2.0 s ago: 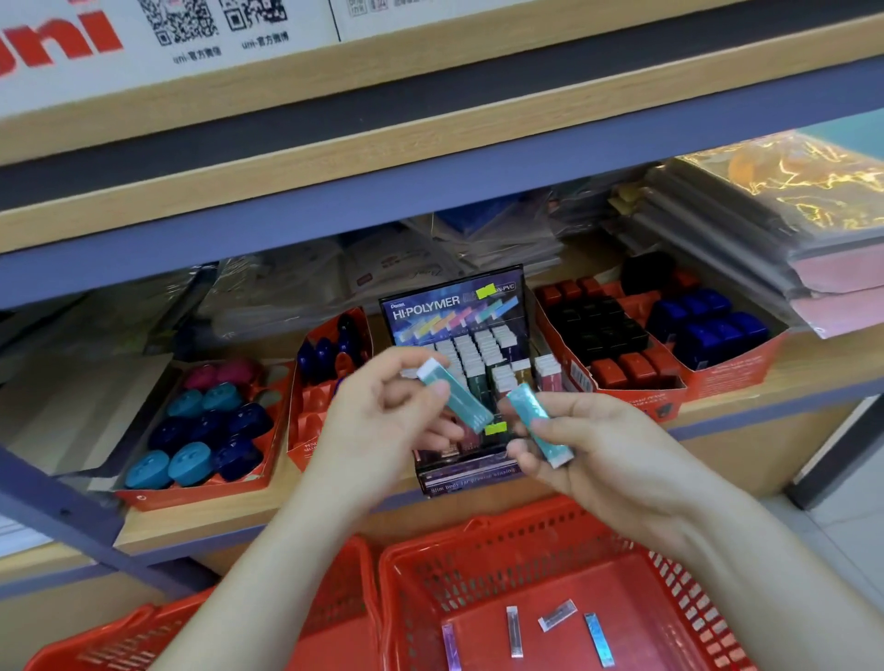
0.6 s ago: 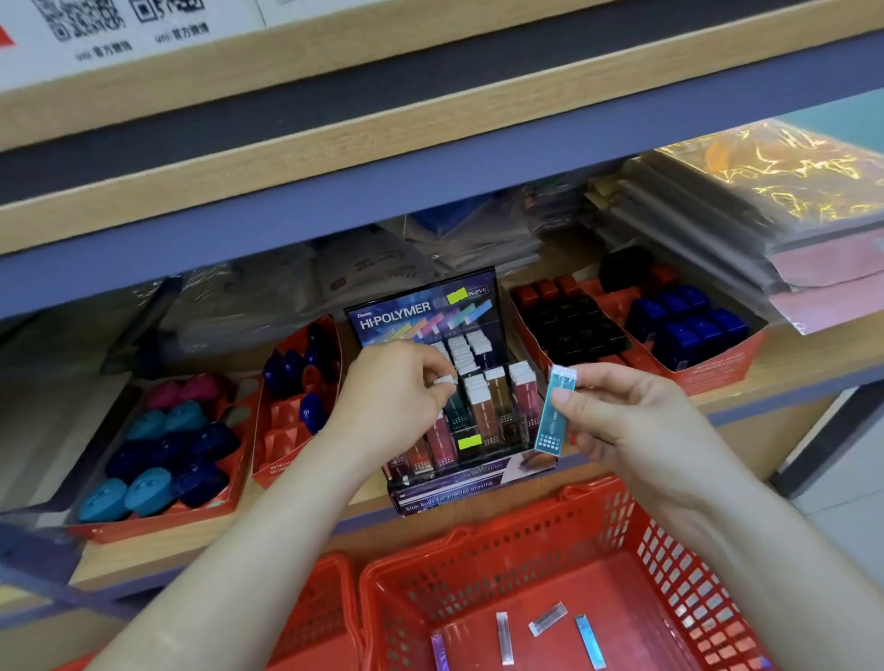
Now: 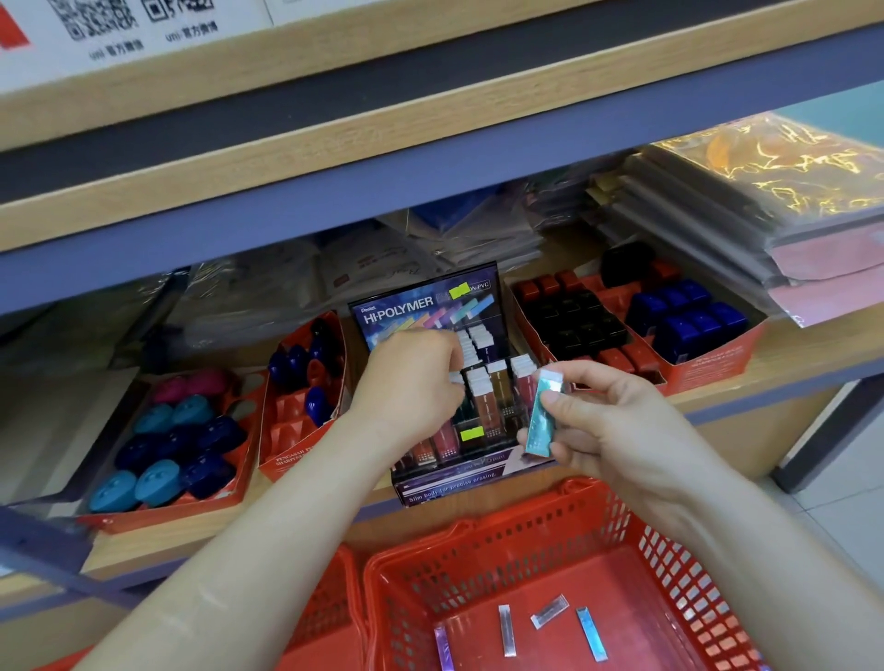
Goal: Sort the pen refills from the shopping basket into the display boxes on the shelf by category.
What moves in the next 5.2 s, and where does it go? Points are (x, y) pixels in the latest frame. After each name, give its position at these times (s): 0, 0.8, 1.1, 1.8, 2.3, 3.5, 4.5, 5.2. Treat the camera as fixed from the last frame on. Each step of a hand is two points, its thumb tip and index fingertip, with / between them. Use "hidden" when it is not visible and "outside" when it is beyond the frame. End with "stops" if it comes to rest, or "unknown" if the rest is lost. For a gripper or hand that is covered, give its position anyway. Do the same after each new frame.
teal refill case: (544, 414) (456, 391) hidden hidden hidden hidden hidden hidden
brown refill case: hidden hidden hidden hidden hidden hidden (531, 591) (467, 492)
left hand: (454, 373)/(461, 359) (460, 365)/(456, 360) (463, 375)/(464, 365) outside outside outside (554, 601)/(537, 580) (432, 468)/(444, 460)
right hand: (537, 399)/(527, 380) (535, 432)/(522, 388) (540, 431)/(521, 387) outside outside outside (538, 575)/(529, 602) (493, 506)/(475, 492)

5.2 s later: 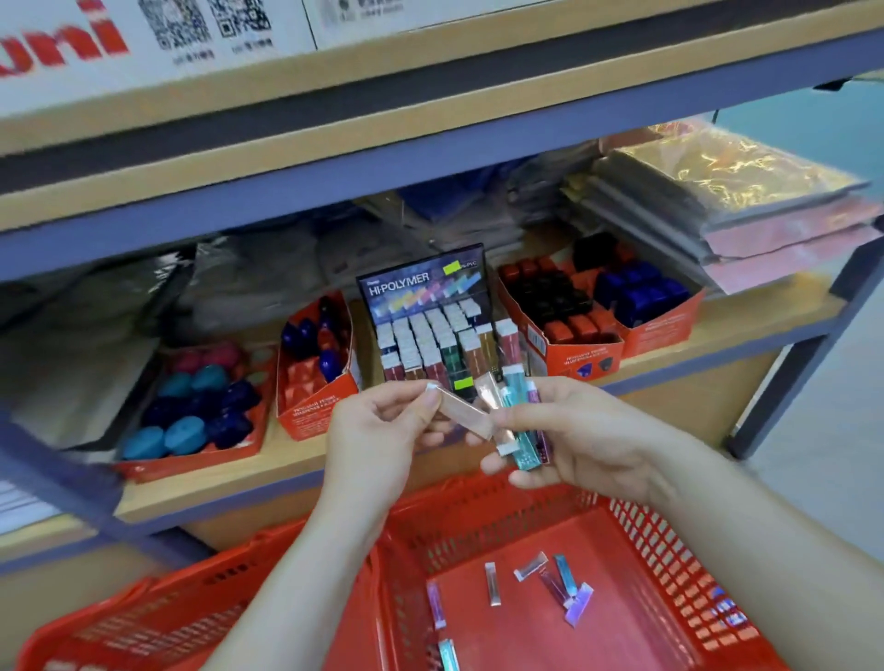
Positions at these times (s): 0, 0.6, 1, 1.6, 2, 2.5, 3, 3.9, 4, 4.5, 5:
brown refill case: (461, 411) (442, 344) (477, 286) (480, 304) (484, 299) hidden hidden hidden hidden hidden hidden
orange-brown refill case: (496, 412) (510, 340) (569, 317) (561, 322) (573, 313) (573, 316) (551, 319) (474, 299) (481, 308) (483, 325) (471, 341)
teal refill case: hidden (532, 374) (583, 333) (580, 335) (598, 322) (598, 331) (583, 331) (583, 324) (578, 325) (565, 331) (564, 335)
teal refill case: hidden hidden (593, 315) (594, 318) (606, 306) (607, 314) (593, 318) (595, 319) (591, 322) (581, 334) (579, 335)
pink refill case: (539, 426) (578, 370) (601, 338) (603, 337) (621, 316) (618, 325) (605, 328) (607, 328) (603, 329) (596, 336) (593, 337)
left hand: (433, 393)/(444, 387) (418, 334)/(421, 322) (474, 270)/(471, 267) (479, 284)/(475, 281) (486, 275)/(484, 272) (496, 299)/(494, 297) (520, 269)/(528, 278) (486, 291)/(479, 278) (477, 298)/(483, 293) (484, 309)/(486, 300) (479, 320)/(476, 311)
right hand: (482, 415)/(468, 412) (493, 349)/(493, 357) (561, 311)/(546, 313) (555, 318)/(549, 322) (564, 303)/(579, 319) (566, 316)/(568, 321) (548, 324)/(544, 323) (566, 316)/(555, 304) (562, 318)/(552, 307) (554, 323)/(540, 322) (552, 330)/(541, 330)

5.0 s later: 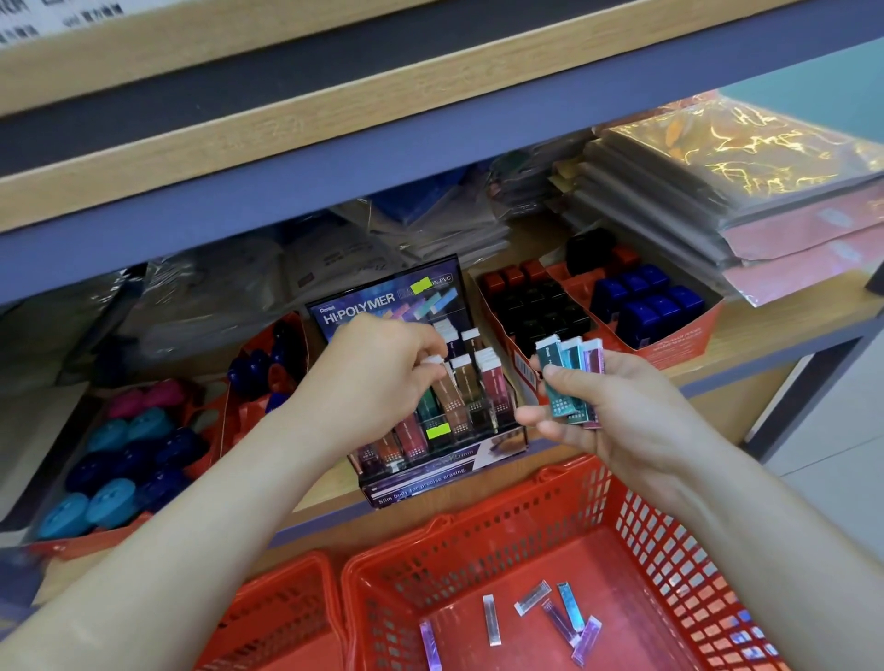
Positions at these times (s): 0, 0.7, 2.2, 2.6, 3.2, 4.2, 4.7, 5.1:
orange-brown refill case: (443, 385) (449, 394) (444, 384) (437, 321) hidden hidden hidden hidden
teal refill case: (557, 376) (576, 385) (581, 381) (584, 380) (588, 376) (401, 352) (421, 396) hidden
teal refill case: (576, 376) (556, 381) (546, 364) (554, 359) (554, 356) (526, 359) (499, 361) (480, 370)
pink refill case: (594, 379) (596, 379) (600, 375) (603, 372) (607, 367) (566, 373) (548, 379) (545, 378)
left hand: (451, 360)/(449, 345) (463, 377)/(457, 379) (445, 347)/(443, 348) (424, 290)/(433, 289) (475, 321)/(474, 318) (382, 330)/(388, 325) (420, 374)/(421, 374) (414, 355)/(421, 352)
right hand: (542, 371)/(528, 369) (539, 374)/(528, 368) (533, 367)/(526, 365) (539, 360)/(535, 357) (542, 363)/(535, 357) (520, 360)/(503, 356) (492, 378)/(482, 367) (479, 394)/(476, 380)

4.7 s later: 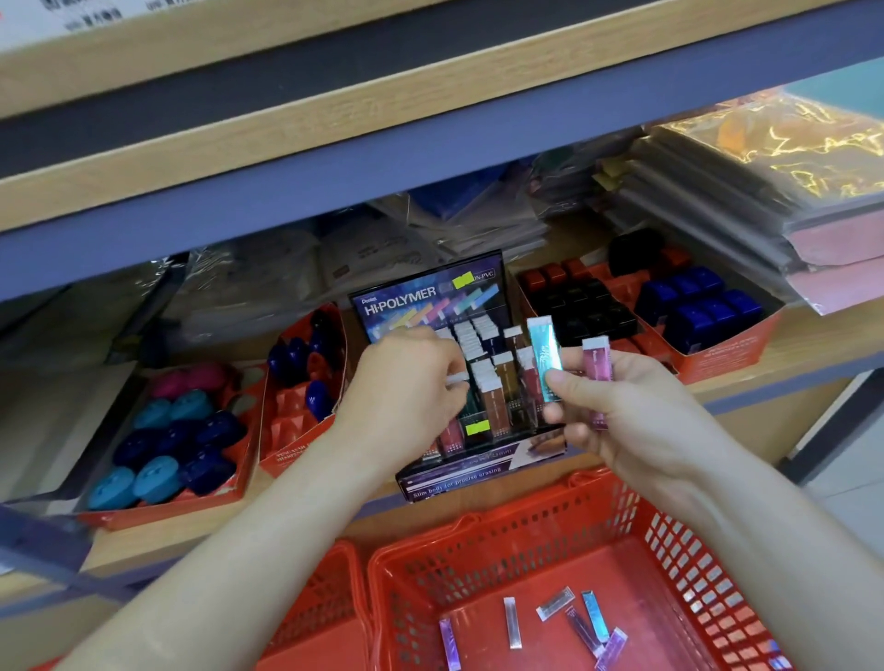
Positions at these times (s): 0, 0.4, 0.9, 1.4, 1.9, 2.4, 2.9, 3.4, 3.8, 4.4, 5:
teal refill case: (547, 360) (528, 368) (461, 385) (465, 397) hidden hidden hidden hidden hidden hidden hidden
pink refill case: (599, 380) (596, 379) (583, 376) (550, 372) (485, 370) (427, 402) (384, 414) (396, 429) hidden hidden hidden
teal refill case: (595, 616) (595, 616) (595, 616) (595, 616) (595, 616) (595, 616) (595, 616) (595, 616) (595, 616) (595, 616) (578, 620)
left hand: (463, 369)/(464, 370) (459, 350)/(465, 347) (454, 366)/(453, 358) (460, 409)/(453, 388) (477, 361)/(484, 360) (423, 389)/(425, 373) (376, 397)/(383, 386) (402, 417)/(391, 388) (466, 613)/(483, 607) (509, 649)/(466, 622) (529, 631)/(497, 600)
right hand: (539, 377)/(528, 365) (526, 392)/(523, 378) (565, 353)/(539, 349) (546, 384)/(525, 368) (504, 394)/(492, 394) (566, 388)/(544, 373) (542, 426)/(521, 391) (557, 433)/(527, 393) (646, 576)/(634, 573) (582, 641)/(608, 615) (585, 642)/(590, 625)

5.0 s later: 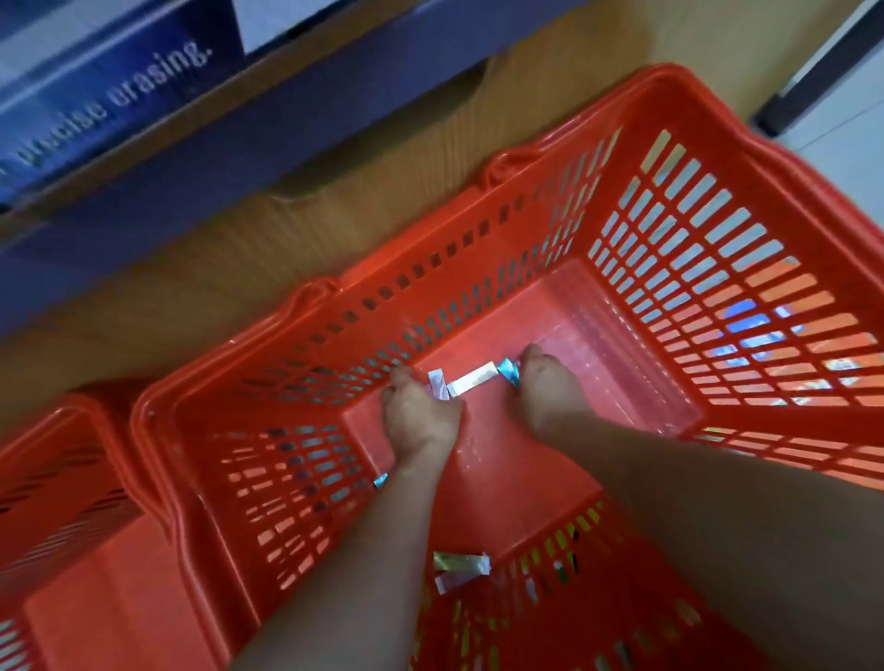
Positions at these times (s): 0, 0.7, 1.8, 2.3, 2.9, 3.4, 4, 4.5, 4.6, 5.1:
brown refill case: (438, 385) (464, 382) hidden hidden hidden hidden hidden hidden hidden hidden
brown refill case: (472, 379) (477, 396) hidden hidden hidden hidden hidden hidden hidden hidden
teal refill case: (510, 371) (526, 381) hidden hidden hidden hidden hidden hidden hidden hidden
left hand: (453, 396)/(410, 376) (475, 405)/(456, 395) unknown
right hand: (520, 388)/(523, 369) (530, 388)/(540, 380) unknown

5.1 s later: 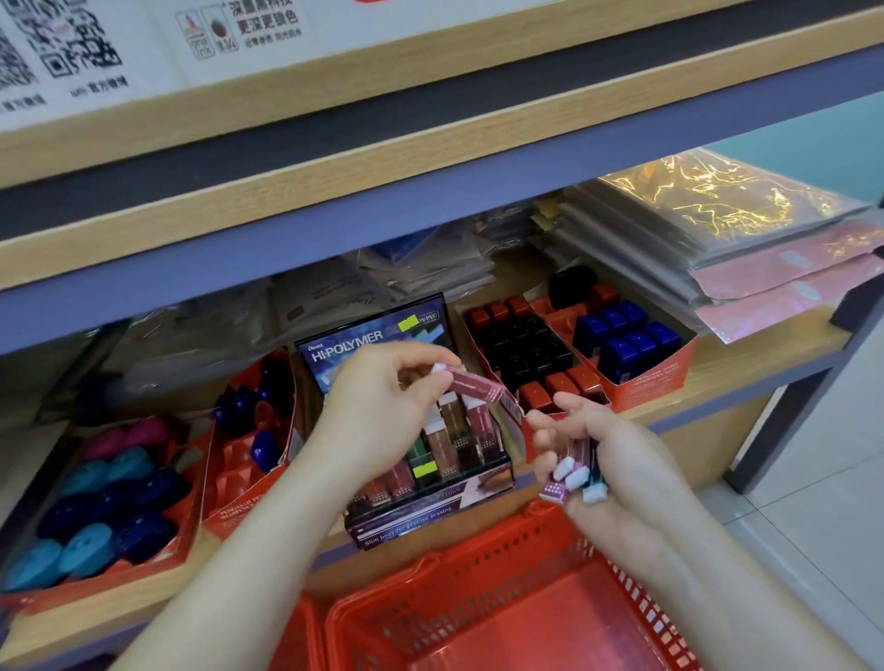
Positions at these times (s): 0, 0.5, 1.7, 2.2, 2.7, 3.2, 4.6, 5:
pink refill case: (468, 383) (484, 420) hidden hidden hidden hidden hidden hidden
brown refill case: (568, 445) (560, 418) (456, 372) (463, 378) hidden hidden hidden hidden
teal refill case: (594, 473) (600, 472) (600, 460) (598, 458) (597, 455) (599, 445) (556, 450) (538, 460)
pink refill case: (559, 480) (572, 478) (569, 463) (585, 470) (582, 471) (575, 434) (374, 421) (324, 431)
pink refill case: (576, 458) (583, 439) (573, 422) (566, 420) (535, 403) (472, 404) hidden hidden
left hand: (450, 371)/(466, 366) (484, 393)/(489, 389) (441, 347)/(451, 352) (467, 363)/(465, 362) (489, 351)/(494, 379) (464, 375)/(475, 371) (363, 397)/(370, 388) (305, 403)/(318, 395)
right hand: (542, 428)/(537, 391) (550, 408)/(538, 390) (549, 414)/(546, 383) (549, 409)/(533, 404) (529, 410)/(530, 405) (552, 429)/(553, 372) (518, 436)/(509, 387) (504, 428)/(474, 429)

